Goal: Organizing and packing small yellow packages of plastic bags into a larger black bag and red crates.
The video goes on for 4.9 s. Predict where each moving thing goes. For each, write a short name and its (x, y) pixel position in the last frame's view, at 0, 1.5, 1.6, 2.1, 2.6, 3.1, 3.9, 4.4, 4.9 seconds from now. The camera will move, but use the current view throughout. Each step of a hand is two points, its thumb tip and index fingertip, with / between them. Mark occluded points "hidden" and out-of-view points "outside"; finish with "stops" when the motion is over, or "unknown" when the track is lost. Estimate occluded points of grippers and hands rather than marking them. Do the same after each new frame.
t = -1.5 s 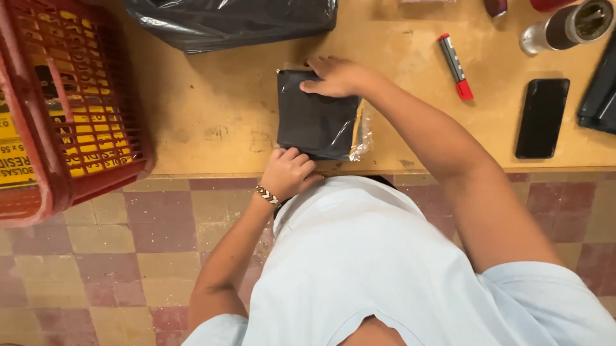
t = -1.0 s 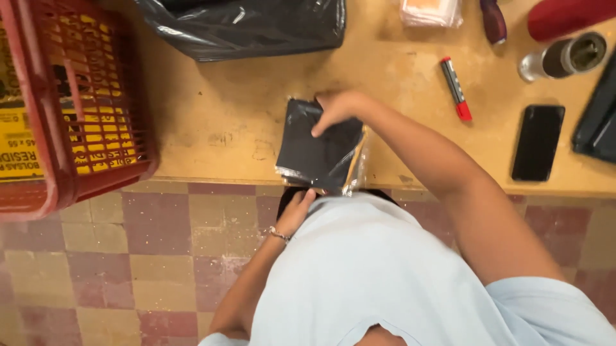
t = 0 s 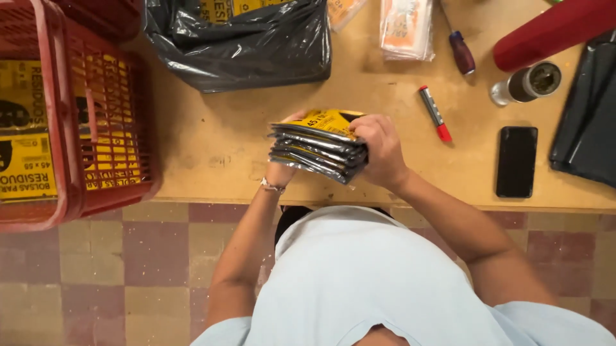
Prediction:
stack of yellow bag packets: (320, 144) (310, 166) (313, 150) (317, 148) (313, 137) (262, 54) outside (254, 18) (229, 15)
large black plastic bag: (241, 40) (241, 40) (241, 40) (241, 40) (241, 40) (241, 40) (228, 17) (235, 16) (233, 6)
left hand: (310, 173)/(301, 155) (298, 192)/(280, 153) (297, 166)/(280, 133) (295, 168)/(286, 120) (307, 153)/(288, 128) (248, 79)/(227, 67) (239, 70)/(204, 57) outside outside/(131, 2)
right hand: (341, 146)/(353, 135) (325, 171)/(328, 152) (327, 161)/(332, 141) (335, 152)/(339, 119) (322, 161)/(329, 135) (375, 81)/(321, 18) outside (261, 10)/(274, 16) (227, 6)/(246, 5)

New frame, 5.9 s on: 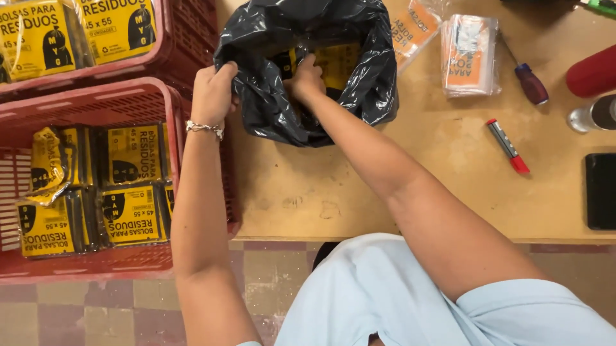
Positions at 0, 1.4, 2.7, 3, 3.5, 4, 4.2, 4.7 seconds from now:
stack of yellow bag packets: (318, 69) (297, 82) stops
stack of yellow bag packets: (63, 161) (48, 159) (56, 154) (36, 159) (124, 205) (412, 175) (452, 173) (453, 156)
left hand: (233, 67)/(230, 84) (108, 177)/(105, 149) (56, 145)/(51, 142) (11, 156)/outside (125, 275)/(125, 254) (375, 223)/(373, 226) (416, 204)/(414, 208) (413, 188)/(397, 178)
right hand: (280, 80)/(307, 63) (301, 190)/(297, 184) (289, 203)/(284, 200) (132, 199)/(123, 200) (124, 140)/(100, 162) (451, 167)/(422, 145) (482, 178)/(477, 141) (503, 143)/(520, 118)

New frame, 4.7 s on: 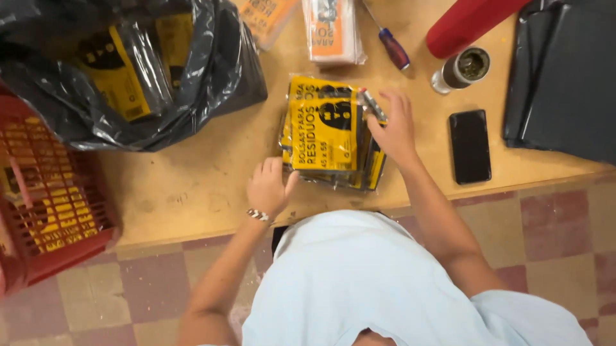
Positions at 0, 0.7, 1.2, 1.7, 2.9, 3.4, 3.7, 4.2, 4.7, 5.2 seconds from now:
yellow bag packet: (325, 125) (299, 115) (267, 158) (233, 192) (224, 194) (224, 194) hidden hidden hidden hidden
yellow bag packet: hidden hidden (290, 132) (290, 132) (302, 127) (262, 160) (226, 192) (220, 195) stops
yellow bag packet: hidden hidden hidden hidden hidden hidden (273, 144) (283, 136) (315, 132) (303, 160)
left hand: (295, 173)/(280, 164) (281, 135)/(266, 126) (243, 158)/(237, 145) (212, 195)/(198, 188) (319, 189)/(310, 162) (272, 178)/(266, 164) (206, 196)/(199, 186) (258, 191)/(253, 178) (309, 170)/(308, 166) (306, 175)/(301, 168)
right hand: (368, 118)/(377, 92) (322, 101)/(327, 102) (274, 161)/(281, 163) (268, 191)/(273, 193) (309, 101)/(315, 96) (279, 171)/(285, 165) (244, 206)/(249, 200) (300, 128)/(310, 99) (332, 106)/(334, 109) (314, 158)/(313, 146)

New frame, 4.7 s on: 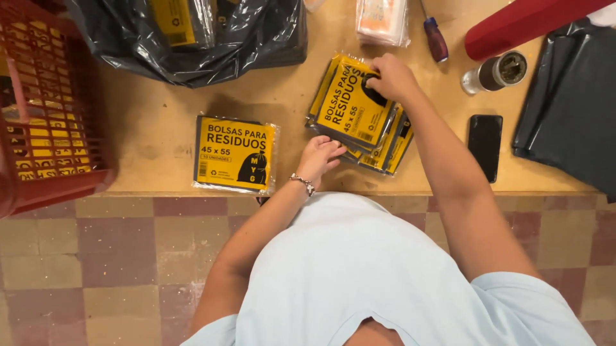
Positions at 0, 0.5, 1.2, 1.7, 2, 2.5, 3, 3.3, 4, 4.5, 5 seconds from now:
stack of yellow bag packets: (366, 115) (366, 115) (366, 115) (366, 115) (366, 115) (366, 115) (366, 115) (366, 115) (366, 115) (366, 115) (243, 147)
yellow bag packet: (354, 101) (341, 126) (229, 149) (233, 149) (233, 149) hidden hidden hidden hidden hidden hidden
yellow bag packet: hidden (355, 81) (350, 93) (357, 113) (348, 123) (226, 143) (224, 143) (224, 143) (224, 143) (224, 143) hidden
yellow bag packet: hidden hidden hidden hidden hidden (368, 133) (401, 131) (399, 132) (405, 123) (317, 141) (211, 143)
left hand: (336, 141)/(330, 138) (329, 146)/(321, 139) (231, 149)/(218, 133) (339, 133)/(329, 133) (324, 137)/(318, 130) (199, 142)/(178, 131) (354, 166)/(347, 161) (364, 157)/(357, 155) (386, 140)/(372, 142) (289, 140)/(281, 124) (189, 141)/(178, 125)
right hand: (369, 80)/(371, 84) (353, 125)/(353, 113) (325, 127)/(327, 103) (340, 163)/(341, 137) (359, 123)/(372, 96) (280, 146)/(287, 141) (371, 164)/(380, 138) (376, 165)/(382, 141) (381, 156)/(391, 157) (352, 123)/(351, 127) (260, 140)/(260, 137)

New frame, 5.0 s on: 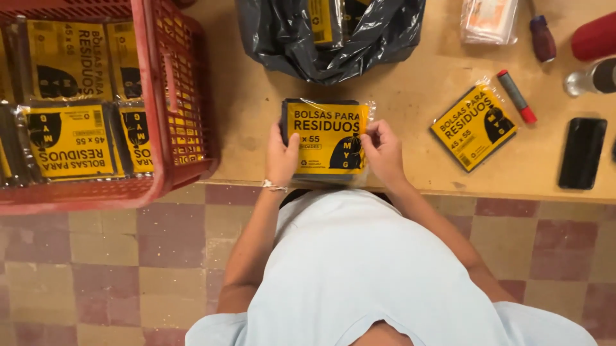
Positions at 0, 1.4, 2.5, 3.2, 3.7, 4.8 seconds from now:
large black plastic bag: (329, 38) (329, 38) (329, 38) (329, 38) (329, 38) outside
stack of yellow bag packets: (327, 142) (365, 131) (381, 139) (390, 144) outside outside
left hand: (299, 134)/(285, 119) (346, 162)/(329, 94) (351, 163)/(337, 171) (392, 144)/(370, 130) outside (376, 69)/(376, 65)
right hand: (363, 135)/(364, 133) (372, 159)/(379, 134) (386, 139)/(393, 120) (390, 143)/(395, 148) outside outside

